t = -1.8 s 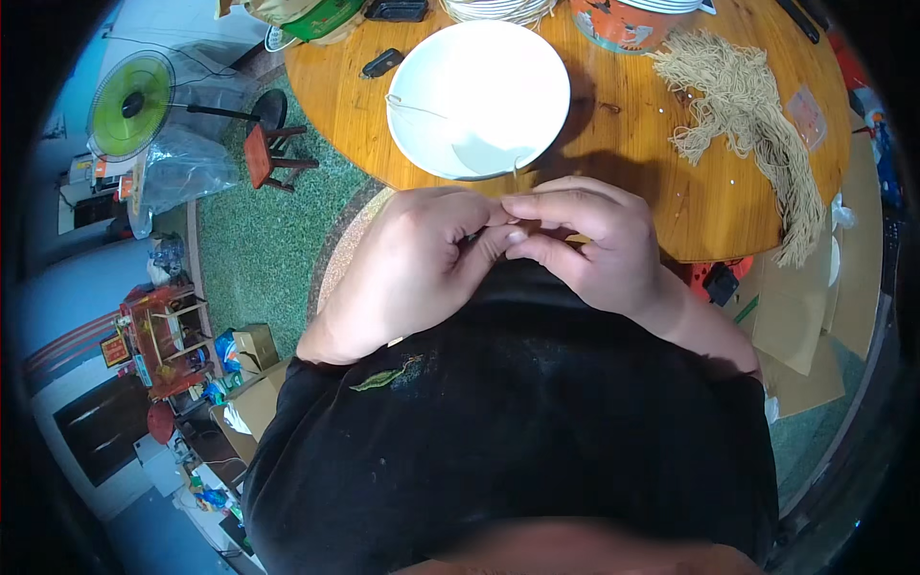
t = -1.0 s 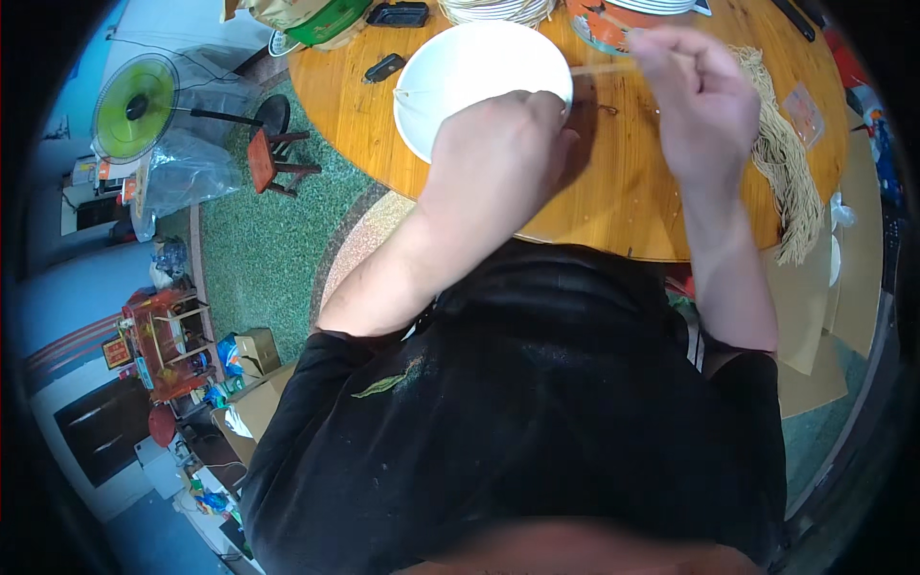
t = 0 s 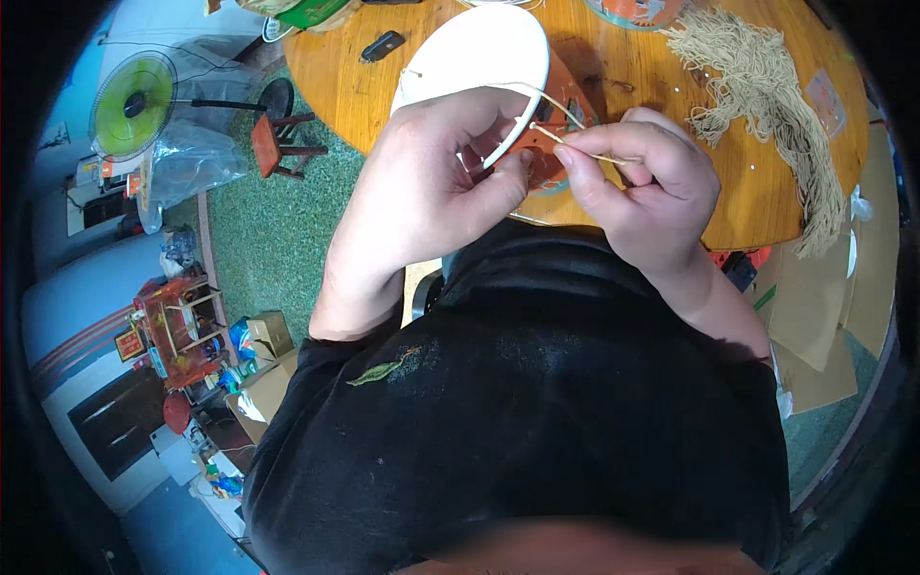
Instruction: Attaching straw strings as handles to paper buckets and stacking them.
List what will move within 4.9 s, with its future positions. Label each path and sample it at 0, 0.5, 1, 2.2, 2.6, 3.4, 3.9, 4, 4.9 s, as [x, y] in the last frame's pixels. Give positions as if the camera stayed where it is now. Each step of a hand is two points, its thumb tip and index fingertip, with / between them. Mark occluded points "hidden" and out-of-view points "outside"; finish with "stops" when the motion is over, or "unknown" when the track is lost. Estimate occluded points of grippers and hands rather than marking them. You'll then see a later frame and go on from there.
tan straw string: [558, 106] [562, 114] [578, 120] [563, 110] [564, 113] [569, 93] [557, 85] [557, 87] [573, 89]
left hand: [506, 163]/[521, 123] [530, 170]/[540, 132] [541, 146]/[543, 142] [543, 120]/[540, 125] [555, 134]/[547, 119] [557, 103]/[556, 76] [533, 106]/[554, 56] [537, 113]/[554, 67] [556, 123]/[547, 111]
right hand: [557, 159]/[572, 146] [557, 152]/[566, 142] [566, 159]/[577, 143] [592, 142]/[594, 106] [584, 116]/[580, 106] [572, 133]/[566, 113] [598, 107]/[582, 100] [597, 105]/[581, 96] [621, 71]/[602, 46]

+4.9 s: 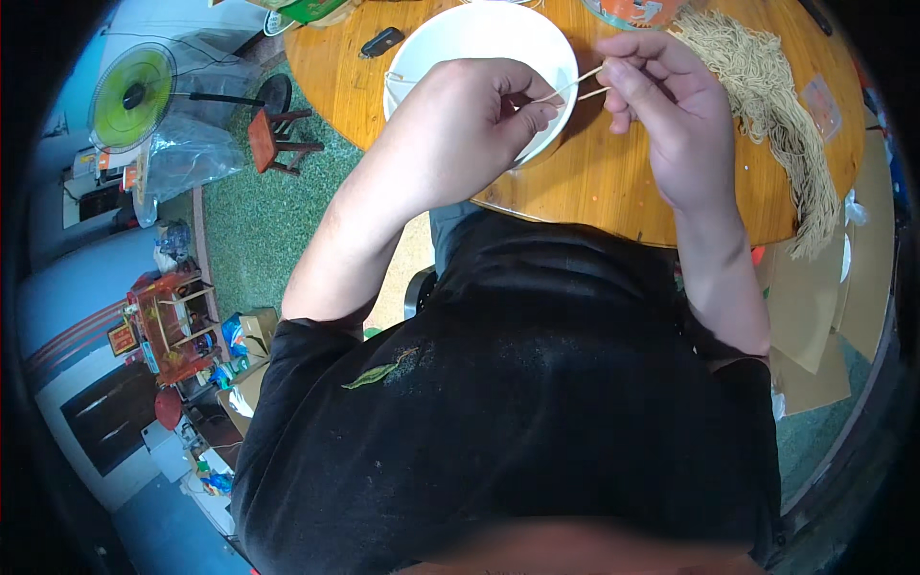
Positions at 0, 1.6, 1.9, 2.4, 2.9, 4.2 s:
orange paper bucket with white inside: [482, 79] [537, 106] [533, 102] [517, 135] [504, 187] [496, 198]
tan straw string: [568, 86] [572, 94] [575, 88] [584, 81] [459, 183] [525, 203]
left hand: [550, 119]/[541, 108] [529, 96]/[524, 98] [522, 99]/[519, 100] [572, 57]/[577, 73] [497, 38]/[478, 61] [547, 63]/[531, 93]
right hand: [615, 69]/[597, 45] [653, 106]/[646, 92] [691, 96]/[677, 81] [640, 50]/[606, 45] [642, 54]/[609, 52] [532, 79]/[516, 83]

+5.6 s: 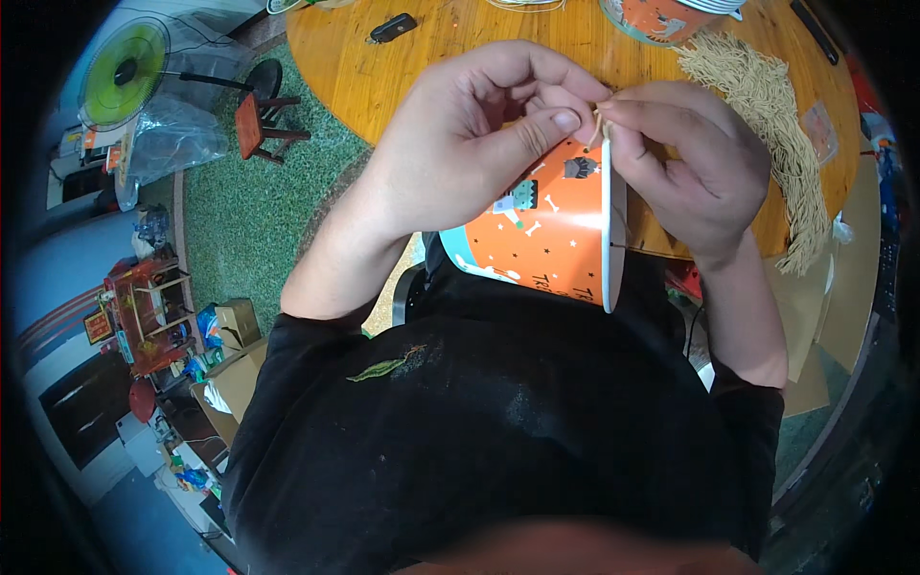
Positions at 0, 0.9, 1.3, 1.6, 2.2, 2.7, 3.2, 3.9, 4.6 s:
orange paper bucket with white inside: [543, 223] [545, 222] [605, 172] [584, 141] [595, 192] [588, 127] [587, 97] [590, 107] [537, 93]
tan straw string: [598, 126] [628, 139] [617, 156] [592, 132] [526, 136] [530, 110] [552, 109] [556, 137] [565, 157]
left hand: [573, 125]/[598, 96] [543, 119]/[554, 121] [493, 132]/[508, 133] [488, 157]/[483, 152] [501, 223]/[500, 220] [536, 148]/[539, 138] [555, 147]/[564, 123] [544, 135]/[552, 96] [550, 146]/[560, 104]
right hand: [610, 122]/[608, 113] [644, 146]/[640, 127] [689, 161]/[658, 140] [639, 113]/[616, 105] [512, 114]/[477, 69] [586, 182]/[615, 154] [575, 157]/[582, 150] [563, 202]/[562, 197] [589, 152]/[578, 151]

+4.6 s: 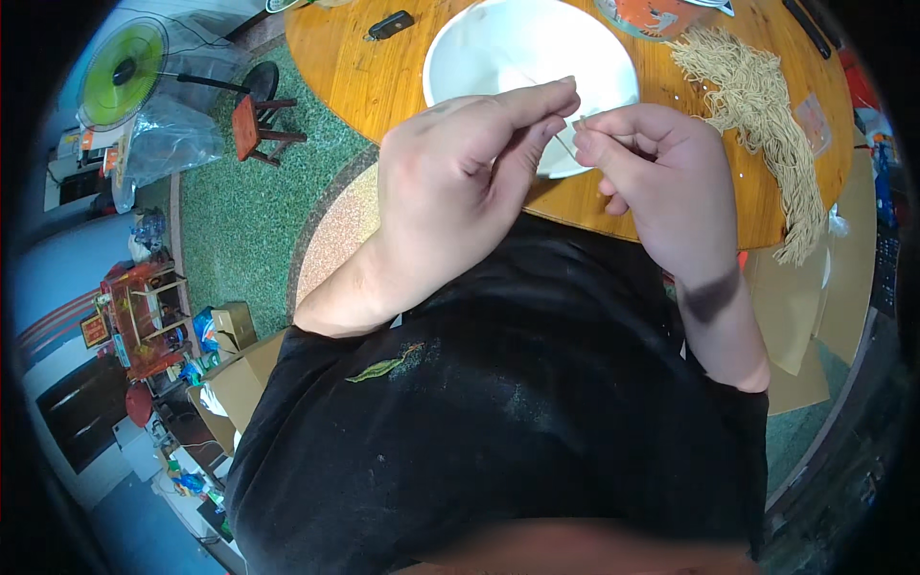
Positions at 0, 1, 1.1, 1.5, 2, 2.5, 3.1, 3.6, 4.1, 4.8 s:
orange paper bucket with white inside: [532, 79] [503, 105] [502, 105] [508, 109] [503, 110] [501, 112] [507, 120] [502, 114] [512, 120] outside
tan straw string: [561, 141] [575, 121] [577, 131] [605, 122] [606, 116] [607, 130] [604, 167] [578, 159] [578, 162] hidden
left hand: [546, 129]/[554, 88] [571, 133]/[620, 79] [569, 141]/[615, 84] [596, 155]/[613, 98] [595, 152]/[606, 108] [593, 150]/[604, 109] [603, 148]/[617, 141] [570, 125]/[554, 122] [560, 177]/[546, 145] unknown
right hand: [584, 135]/[573, 136] [627, 140]/[587, 142] [636, 135]/[592, 134] [634, 152]/[601, 144] [628, 150]/[604, 145] [617, 157]/[615, 137] [602, 167]/[612, 156] [594, 215]/[607, 205] [622, 177]/[637, 176] unknown

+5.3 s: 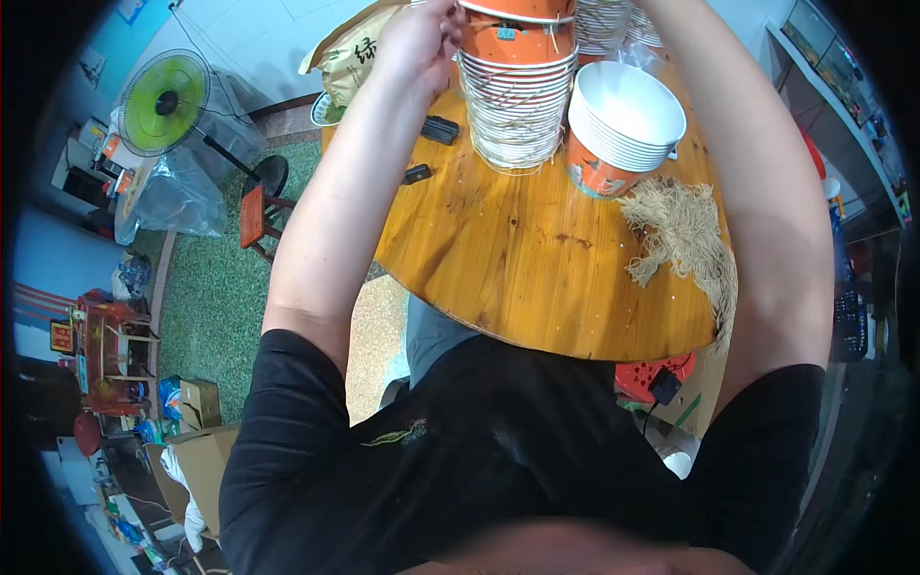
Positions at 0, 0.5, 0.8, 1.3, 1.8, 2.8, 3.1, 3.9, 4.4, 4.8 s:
orange paper bucket with white inside: [517, 7] [520, 37] [516, 49] hidden hidden hidden hidden hidden hidden hidden
orange paper bucket with white inside: [630, 103] [630, 103] [628, 102] [632, 103] [655, 106] [535, 253] [509, 223] [500, 217] stops
tan straw string: hidden hidden hidden hidden hidden hidden hidden [628, 286] [597, 313] [572, 320]
left hand: outside [534, 70]/outside [606, 185]/[559, 113] [639, 140]/[574, 80] [637, 179]/[573, 107] [526, 301]/[518, 266] [506, 287]/[513, 263] [534, 341]/[539, 325] [593, 327]/[603, 303] [550, 329]/[555, 325]
right hand: outside outside [637, 145]/[641, 134] [624, 140]/[621, 137] [714, 132]/[712, 115] [551, 310]/[592, 220] [601, 281]/[602, 262] [640, 289]/[645, 285] [611, 316]/[617, 312] [602, 319]/[608, 313]

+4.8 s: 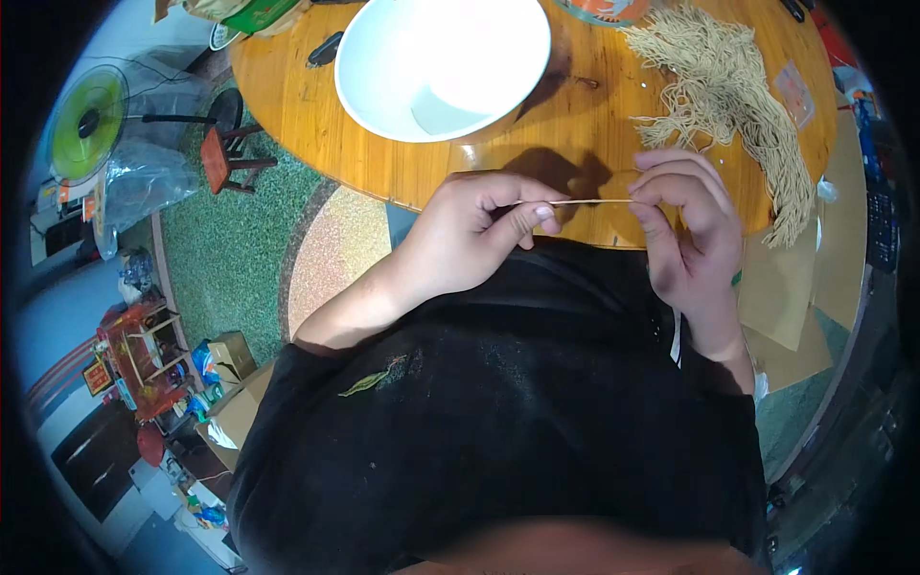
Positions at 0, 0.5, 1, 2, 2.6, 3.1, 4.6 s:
orange paper bucket with white inside: [443, 60] [443, 60] [443, 60] [478, 91] [475, 92] [476, 92] [467, 81]
tan straw string: [586, 201] [505, 228] [515, 237] [545, 146] [542, 143] [541, 142] [539, 135]
left hand: [554, 215]/[563, 207] [499, 239]/[499, 239] [490, 229]/[499, 228] [458, 110]/[496, 90] [468, 116]/[491, 103] [468, 116]/[504, 100] [494, 104]/[496, 105]
right hand: [634, 200]/[644, 192] [513, 245]/[524, 238] [517, 239]/[516, 231] [506, 137]/[520, 133] [503, 135]/[517, 129] [499, 130]/[513, 124] [500, 123]/[512, 116]

